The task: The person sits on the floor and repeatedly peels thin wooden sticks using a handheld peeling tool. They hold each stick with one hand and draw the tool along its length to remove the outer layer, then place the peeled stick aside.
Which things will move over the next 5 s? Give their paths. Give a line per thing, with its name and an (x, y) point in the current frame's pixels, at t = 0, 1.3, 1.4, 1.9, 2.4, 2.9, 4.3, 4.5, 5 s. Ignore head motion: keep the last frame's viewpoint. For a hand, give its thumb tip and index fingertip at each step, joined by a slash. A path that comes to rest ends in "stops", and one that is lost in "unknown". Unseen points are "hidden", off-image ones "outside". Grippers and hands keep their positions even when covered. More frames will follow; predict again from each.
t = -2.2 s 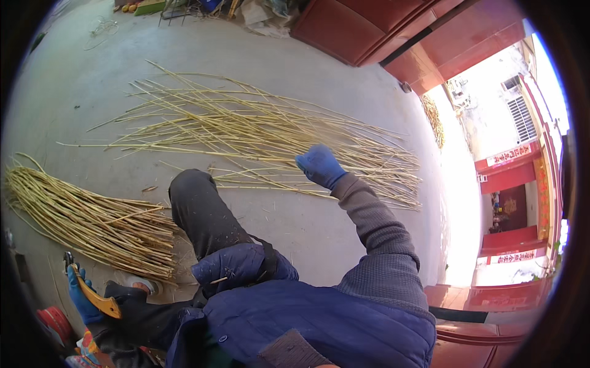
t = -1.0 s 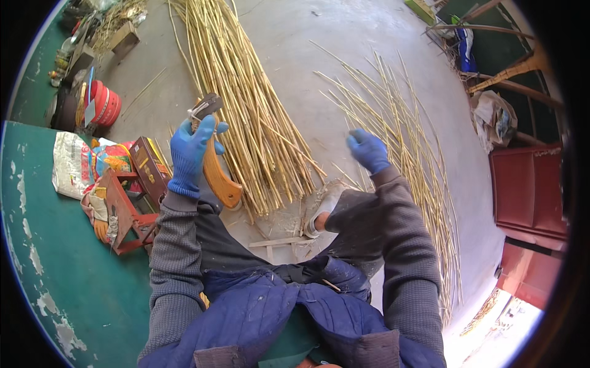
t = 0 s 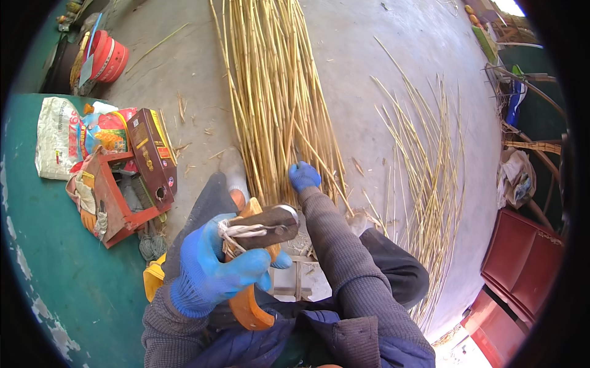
peeling tool with curved orange wooden handle: (251, 258) (266, 244) (262, 241) (254, 214) (269, 299) (286, 360) (285, 359) (284, 357) (280, 362)
long thin wooden stick: hidden hidden hidden (433, 149) (444, 344) (464, 317) (458, 329) (460, 320) (459, 328)
long thin wooden stick: (297, 129) (297, 129) (297, 129) (336, 218) (362, 321) stops
left hand: (264, 255)/(263, 222) (282, 229)/(275, 204) (279, 221)/(274, 194) (265, 173)/(263, 153) (305, 294)/(303, 264) (307, 367)/(312, 349) (304, 366)/(308, 349) (302, 364)/(306, 347) outside/(300, 354)
right hand: (292, 165)/(298, 169) (294, 158)/(298, 162) (298, 157)/(299, 161) (406, 271)/(383, 255) (420, 359)/(399, 343) (495, 323)/(486, 293) (467, 333)/(460, 318) (458, 325)/(450, 310) (470, 333)/(463, 313)

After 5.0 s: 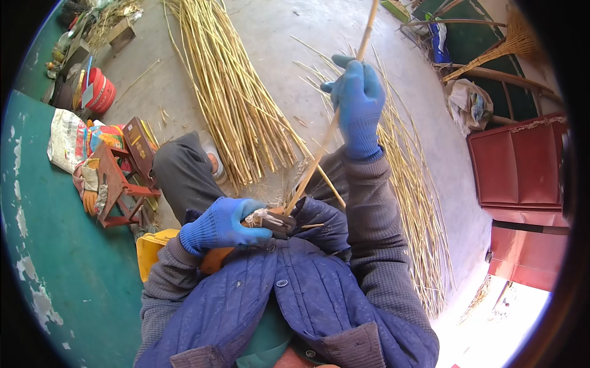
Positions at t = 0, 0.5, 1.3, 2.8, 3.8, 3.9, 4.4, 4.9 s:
peeling tool with curved orange wooden handle: (247, 227) (247, 229) (245, 203) (249, 229) (250, 222) (247, 239) (267, 191) (264, 208)
long thin wooden stick: (353, 78) (365, 83) (307, 66) (339, 74) (342, 75) (360, 77) (366, 69) (358, 74)
left hand: (269, 238)/(267, 216) (269, 239)/(268, 217) (272, 211)/(263, 187) (268, 237)/(265, 223) (277, 240)/(283, 228) (271, 249)/(277, 237) (294, 202)/(284, 195) (282, 215)/(270, 206)
right hand: (353, 65)/(336, 64) (363, 74)/(341, 72) (299, 67)/(285, 75) (341, 61)/(324, 67) (345, 76)/(327, 80) (351, 73)/(334, 76) (360, 67)/(342, 68) (351, 73)/(333, 77)

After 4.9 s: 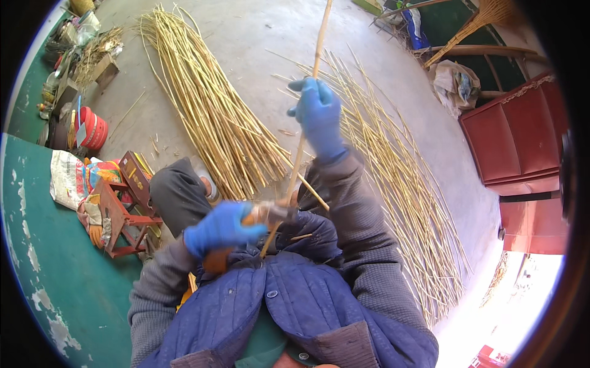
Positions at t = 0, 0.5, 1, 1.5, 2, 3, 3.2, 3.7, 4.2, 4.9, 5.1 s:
peeling tool with curved orange wooden handle: (247, 224) (242, 151) (170, 97) (234, 135) (167, 128) (200, 150) (217, 164) (137, 132) (223, 161) (76, 156) (101, 160)
long thin wooden stick: (314, 81) (271, 86) (214, 98) (240, 97) (210, 131) (221, 134) (234, 137) (209, 159) (253, 152) (329, 204) (347, 158)
left hand: (264, 229)/(253, 222) (263, 131)/(262, 137) (161, 61)/(171, 61) (237, 103)/(240, 106) (162, 100)/(170, 101) (202, 119)/(206, 123) (220, 134)/(222, 137) (135, 105)/(142, 108) (222, 128)/(226, 133) (67, 141)/(75, 140) (91, 142)/(96, 140)
right hand: (307, 81)/(291, 89) (289, 134)/(286, 120) (309, 200)/(310, 192) (307, 177)/(304, 177) (343, 241)/(335, 227) (311, 218)/(299, 212) (308, 217)/(298, 214) (344, 258)/(333, 254) (274, 178)/(274, 167) (398, 241)/(397, 238) (408, 224)/(408, 219)

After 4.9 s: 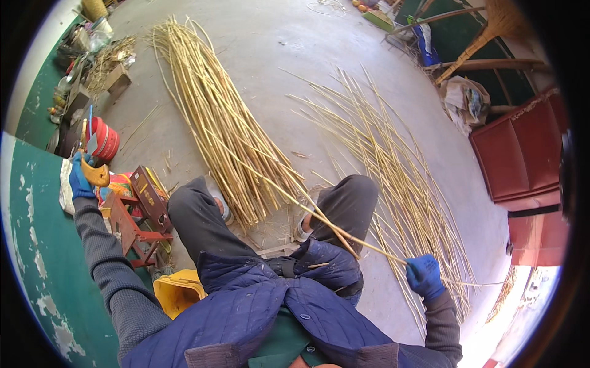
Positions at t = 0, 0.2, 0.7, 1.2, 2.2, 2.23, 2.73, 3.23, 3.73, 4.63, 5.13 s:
peeling tool with curved orange wooden handle: (87, 169) (113, 175) (161, 167) (185, 199) (231, 226) (232, 226) (269, 250) (269, 264) (265, 264) (267, 207) (174, 150)
long thin wooden stick: (341, 231) (361, 186) hidden hidden hidden hidden hidden hidden hidden hidden hidden
long thin wooden stick: (288, 175) (288, 175) (288, 175) (288, 175) (436, 127) (438, 120) (372, 118) (378, 104) (367, 126) (292, 125) (227, 161)
left hand: (78, 154)/(86, 153) (102, 157)/(108, 154) (159, 151)/(167, 146) (185, 172)/(191, 175) (247, 208)/(251, 197) (249, 207)/(253, 197) (294, 251)/(293, 238) (292, 269)/(288, 262) (289, 271)/(282, 255) (290, 183)/(287, 176) (168, 114)/(175, 116)
right hand: (407, 268)/(407, 265) (417, 251)/(418, 247) (430, 245)/(432, 240) (353, 202)/(359, 187) (460, 219)/(461, 211) (461, 221)/(462, 213) (376, 110)/(354, 112) (376, 103)/(359, 104) (353, 145)/(343, 142) (295, 202)/(299, 187) (355, 281)/(352, 271)

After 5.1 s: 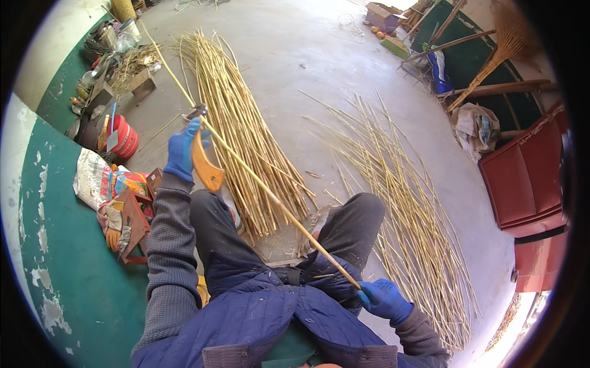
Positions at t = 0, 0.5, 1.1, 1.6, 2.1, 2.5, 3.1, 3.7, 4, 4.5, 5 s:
peeling tool with curved orange wooden handle: (197, 154) (249, 192) (260, 196) (155, 165) (113, 156) (193, 172) (230, 184) (243, 190) (232, 167) (222, 169) (230, 173)
long thin wooden stick: (247, 168) (280, 179) (286, 191) (275, 219) (343, 196) (388, 200) hidden hidden hidden hidden hidden
long thin wooden stick: (271, 165) (271, 165) (271, 165) (271, 165) (271, 165) (271, 165) (271, 165) (271, 165) (271, 165) (270, 163) (322, 144)
left hand: (196, 120)/(201, 123) (260, 161)/(261, 165) (266, 164)/(267, 169) (153, 137)/(158, 142) (110, 141)/(114, 136) (198, 145)/(204, 148) (245, 164)/(247, 168) (255, 165)/(255, 169) (235, 141)/(241, 147) (224, 145)/(231, 155) (233, 144)/(242, 150)
right hand: (357, 293)/(354, 283) (302, 224)/(307, 225) (295, 209)/(298, 214) (372, 279)/(374, 276) (417, 277)/(418, 269) (415, 258)/(415, 255) (434, 308)/(434, 310) (394, 227)/(397, 226) (341, 166)/(342, 162) (293, 184)/(297, 185) (415, 182)/(419, 185)

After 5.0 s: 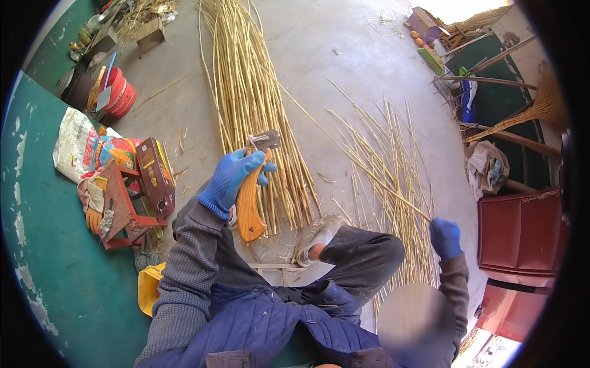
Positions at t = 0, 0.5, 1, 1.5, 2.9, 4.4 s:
peeling tool with curved orange wooden handle: (248, 187) (263, 186) (259, 201) (298, 299) (298, 271) (204, 166)
long thin wooden stick: (355, 161) (436, 174) (527, 221) (445, 188) (391, 205) (276, 228)
left hand: (260, 152)/(265, 155) (279, 156)/(280, 157) (282, 174)/(282, 172) (321, 306)/(314, 288) (322, 274)/(317, 253) (207, 129)/(213, 128)
right hand: (432, 225)/(435, 229) (467, 336)/(470, 334) (437, 308)/(434, 308) (401, 230)/(396, 228) (370, 252)/(374, 235) (350, 322)/(353, 319)

